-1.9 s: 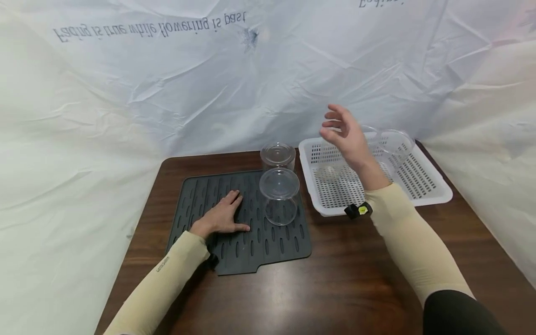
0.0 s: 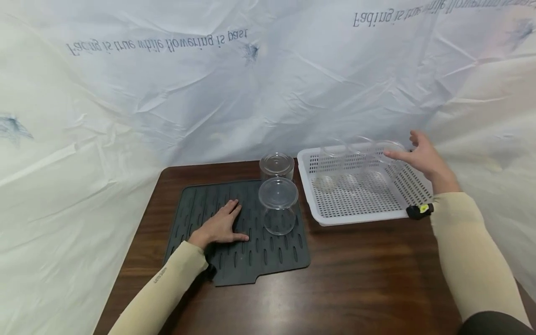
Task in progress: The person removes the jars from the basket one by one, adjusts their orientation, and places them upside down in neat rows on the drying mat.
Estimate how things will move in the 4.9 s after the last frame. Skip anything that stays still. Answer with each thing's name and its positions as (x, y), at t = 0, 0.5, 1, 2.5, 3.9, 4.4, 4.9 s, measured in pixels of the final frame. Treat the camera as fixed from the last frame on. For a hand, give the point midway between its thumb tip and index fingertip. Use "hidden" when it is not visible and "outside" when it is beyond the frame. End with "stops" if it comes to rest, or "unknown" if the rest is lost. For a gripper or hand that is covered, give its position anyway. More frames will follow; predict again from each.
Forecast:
wide clear plastic jar: (384, 165) (384, 165) (385, 165) (394, 164) (400, 145) (374, 138) (356, 139)

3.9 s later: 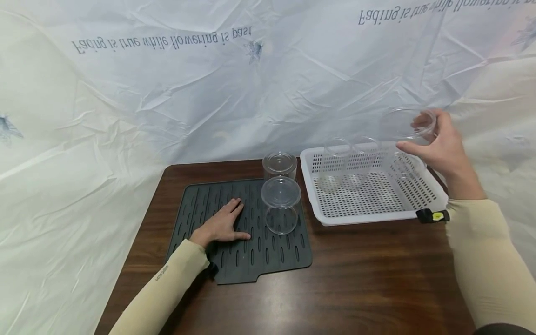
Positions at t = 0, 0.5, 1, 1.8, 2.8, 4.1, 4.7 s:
wide clear plastic jar: (405, 144) (378, 137) (360, 138) (324, 143) (290, 150) (285, 155) (293, 157)
right hand: (414, 128) (385, 128) (364, 132) (327, 136) (290, 151) (283, 153) (325, 108)

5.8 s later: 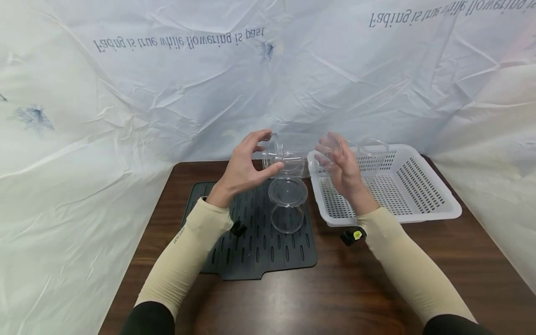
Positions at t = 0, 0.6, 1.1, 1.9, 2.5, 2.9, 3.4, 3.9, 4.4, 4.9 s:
wide clear plastic jar: (302, 155) (302, 161) (302, 159) (303, 139) (283, 135) (269, 138) (258, 145) (250, 158) (251, 170) (253, 176)
left hand: (279, 147) (278, 153) (278, 152) (259, 168) (249, 198) (244, 211) (243, 216) (242, 216) unknown
right hand: (331, 140) (327, 150) (327, 148) (329, 125) (307, 115) (287, 115) (266, 125) (246, 142) (244, 156) (247, 165)

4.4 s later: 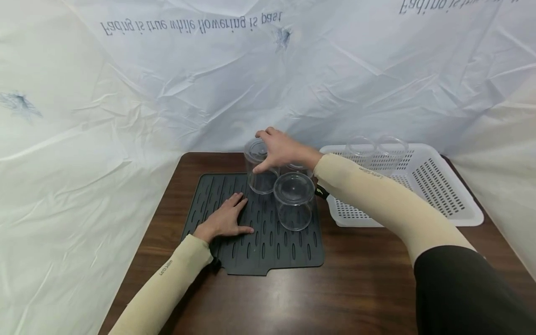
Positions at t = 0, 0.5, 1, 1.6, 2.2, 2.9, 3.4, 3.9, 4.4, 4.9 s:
right hand: (254, 151) (257, 161) (256, 160) (262, 154) (278, 133) (340, 102) (385, 104) (408, 121) (408, 140) (393, 153)

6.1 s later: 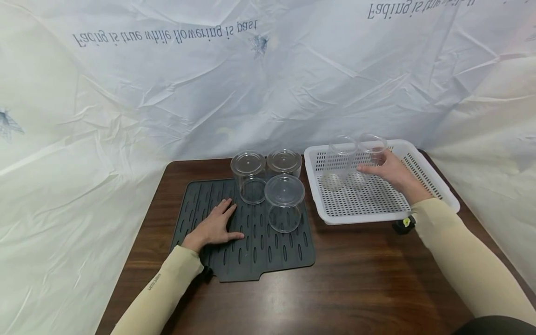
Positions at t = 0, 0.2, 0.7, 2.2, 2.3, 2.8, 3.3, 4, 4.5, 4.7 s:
slim clear plastic jar: (363, 162) (364, 162) (367, 160) (400, 139) (400, 137) (394, 126) (376, 122) (337, 124) (305, 132) (297, 138)
right hand: (368, 157) (368, 157) (374, 155) (406, 132) (406, 129) (399, 121) (378, 116) (343, 117) (314, 128) (307, 134)

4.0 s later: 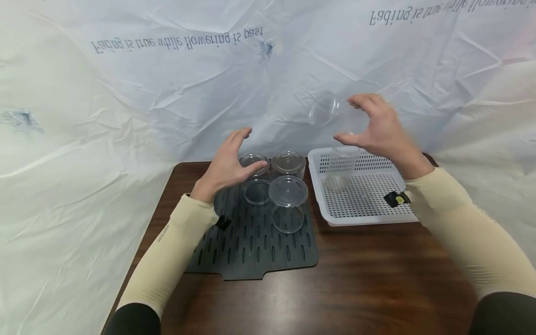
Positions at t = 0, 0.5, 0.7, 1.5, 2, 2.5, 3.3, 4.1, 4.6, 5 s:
slim clear plastic jar: (339, 125) (309, 133) (301, 139) (294, 144) (301, 144) (303, 139) (305, 143) (306, 136) (288, 140) (277, 146)
left hand: (261, 145) (279, 138) (283, 137) (285, 139) (279, 141) (277, 138) (277, 138) (251, 149) (232, 181) (230, 197)
right hand: (346, 118) (317, 129) (310, 135) (300, 142) (329, 95) (352, 107) (339, 129) (342, 120) (323, 113) (306, 116)

